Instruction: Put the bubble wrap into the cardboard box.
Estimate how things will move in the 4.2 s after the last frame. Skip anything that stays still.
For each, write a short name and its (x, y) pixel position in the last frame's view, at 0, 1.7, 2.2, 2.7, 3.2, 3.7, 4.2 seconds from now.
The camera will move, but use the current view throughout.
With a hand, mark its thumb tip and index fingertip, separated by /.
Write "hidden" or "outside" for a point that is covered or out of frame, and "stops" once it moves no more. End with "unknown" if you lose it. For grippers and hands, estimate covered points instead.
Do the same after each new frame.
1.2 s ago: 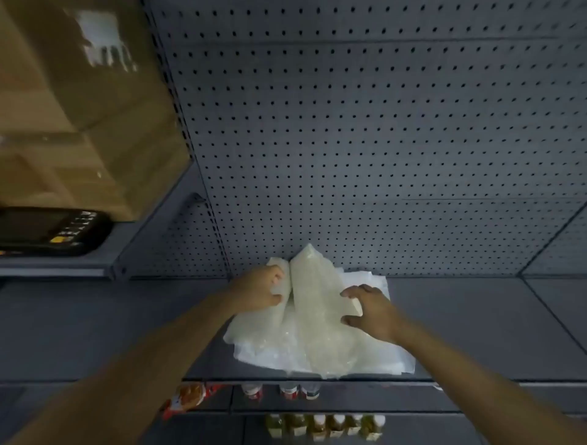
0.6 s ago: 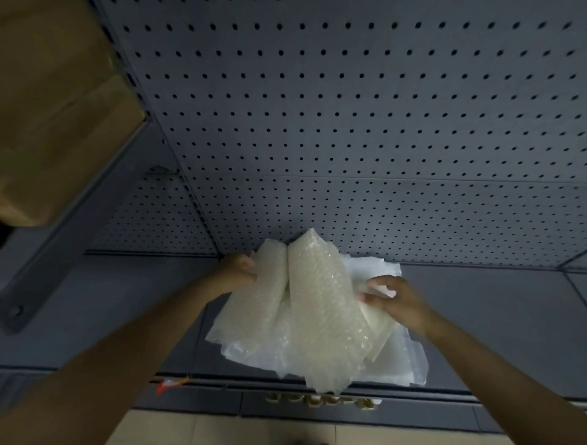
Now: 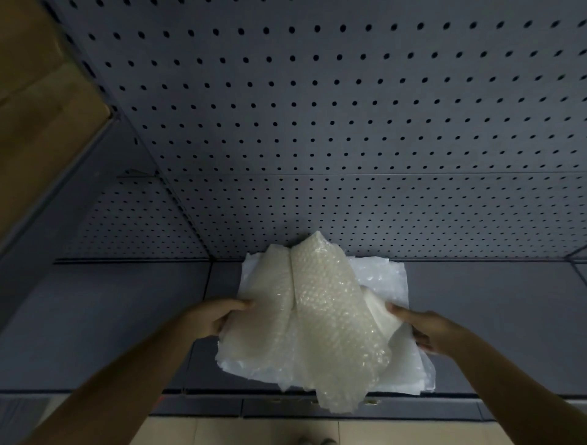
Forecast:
large yellowish folded bubble wrap: (336, 321) outside outside outside outside outside outside
narrow yellowish folded bubble wrap: (261, 307) outside outside outside outside outside outside
large flat white packing sheet: (292, 358) outside outside outside outside outside outside
left hand: (256, 307)/(256, 310) outside unknown
right hand: (385, 308)/(402, 334) outside outside outside outside outside outside

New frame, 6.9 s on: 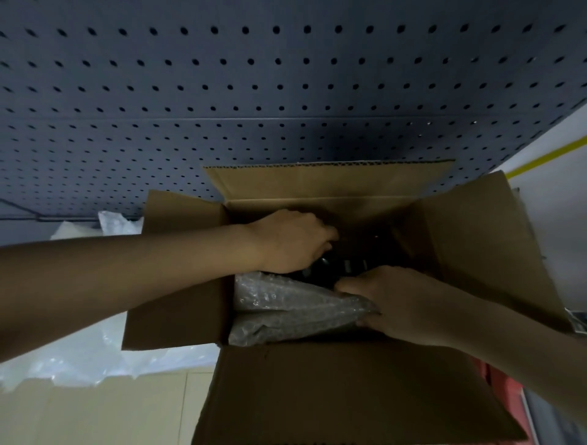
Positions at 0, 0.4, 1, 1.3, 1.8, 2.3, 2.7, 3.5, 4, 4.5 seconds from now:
large yellowish folded bubble wrap: (293, 309) (325, 318) (337, 318) (353, 318) (347, 314) (339, 310) (350, 298) stops
narrow yellowish folded bubble wrap: (78, 232) (78, 232) (78, 232) (78, 232) (78, 232) (78, 232) (78, 232) (35, 302) outside outside
right hand: (347, 314)/(328, 296) (342, 310)/(318, 284) (344, 321)/(317, 295) (354, 269)/(343, 253) (347, 270)/(342, 253) (327, 274)/(322, 229) (199, 299)/(176, 259) (21, 298)/(46, 304) outside outside

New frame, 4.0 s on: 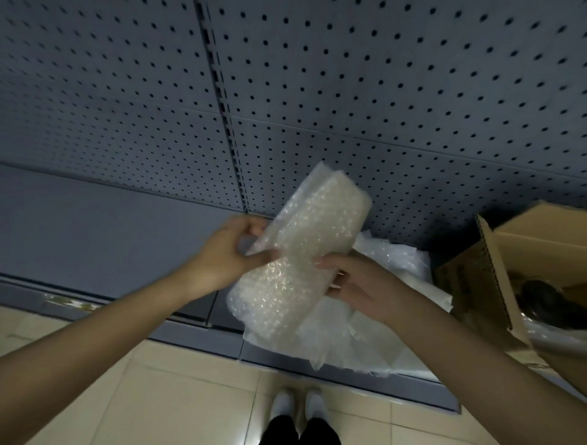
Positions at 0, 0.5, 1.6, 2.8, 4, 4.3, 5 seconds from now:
narrow yellowish folded bubble wrap: (301, 254) (500, 232) (564, 256) (517, 274) (549, 277) stops
clear white folded bubble wrap: (309, 300) (309, 300) (309, 300) (309, 300) (309, 300) (302, 314) (412, 269)
left hand: (284, 255)/(271, 223) (449, 263)/(466, 195) outside/(564, 287) outside/(559, 298) (300, 314)/(302, 284) (283, 316)/(281, 286) (449, 279)/(442, 269)
right hand: (313, 262)/(308, 245) outside outside (563, 271)/(548, 274) (310, 291)/(348, 288) (316, 317)/(336, 305) (412, 327)/(433, 251)

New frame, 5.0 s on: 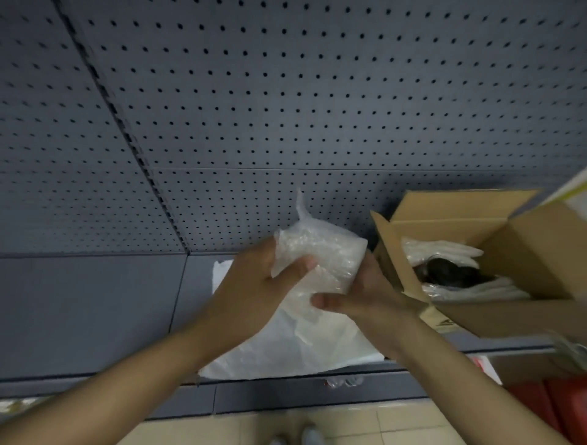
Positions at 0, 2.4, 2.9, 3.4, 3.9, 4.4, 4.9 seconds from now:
clear white folded bubble wrap: (317, 261) hidden hidden (411, 276) stops
small crumpled clear bubble wrap: (292, 263) (292, 263) (292, 263) (292, 263) (292, 263) (284, 268) (273, 267)
right hand: (308, 301)/(326, 242) (435, 261)/(419, 248) (437, 277)/(418, 253) (449, 263)/(429, 241) (388, 236)/(371, 221) (285, 287)/(291, 257) (259, 267)/(284, 254)

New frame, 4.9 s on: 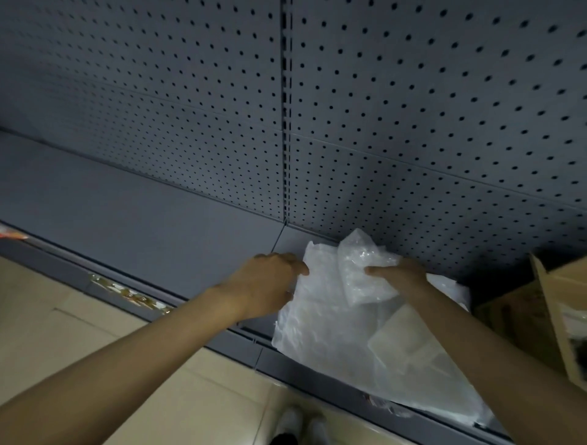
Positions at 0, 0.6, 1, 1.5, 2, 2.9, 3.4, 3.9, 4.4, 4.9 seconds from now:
small crumpled clear bubble wrap: (367, 269) (476, 247) outside outside outside outside outside outside outside outside
left hand: (296, 286)/(315, 261) (474, 261)/(446, 212) outside outside outside outside outside outside outside outside
right hand: (361, 266)/(386, 261) (496, 276)/(483, 252) outside outside outside outside outside outside outside outside

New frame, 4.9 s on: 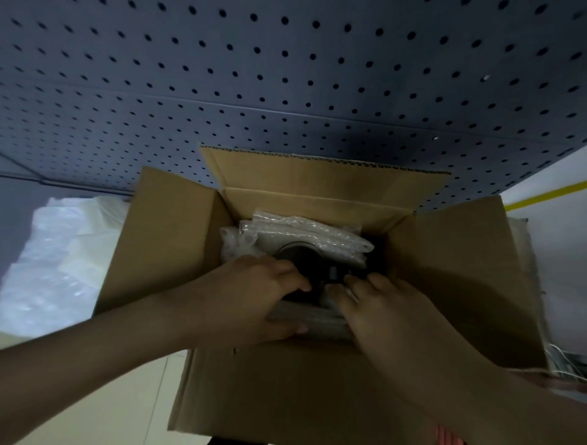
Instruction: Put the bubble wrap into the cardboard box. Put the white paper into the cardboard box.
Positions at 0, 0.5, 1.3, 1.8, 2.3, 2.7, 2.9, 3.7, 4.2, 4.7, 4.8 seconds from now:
small crumpled clear bubble wrap: (330, 295) hidden hidden hidden (357, 302) stops
off-white paper: (94, 243) (94, 243) (110, 237) (1, 260) outside (246, 273) (425, 273) (371, 247) (402, 232) (378, 238) (376, 239)
left hand: (313, 325)/(324, 278) (42, 265)/(88, 235) outside/(3, 238) outside outside (176, 233)/(252, 215) (344, 270)/(356, 266) (332, 258)/(349, 250) (330, 259)/(348, 257) (320, 265)/(346, 261) (321, 265)/(345, 264)
right hand: (374, 359)/(353, 312) (148, 317)/(166, 280) (137, 197)/(157, 219) (81, 232)/(100, 218) outside (262, 275)/(290, 258) (452, 266)/(462, 238) (396, 248)/(379, 218) (412, 245)/(432, 240) (385, 243)/(405, 220) (384, 246)/(400, 224)

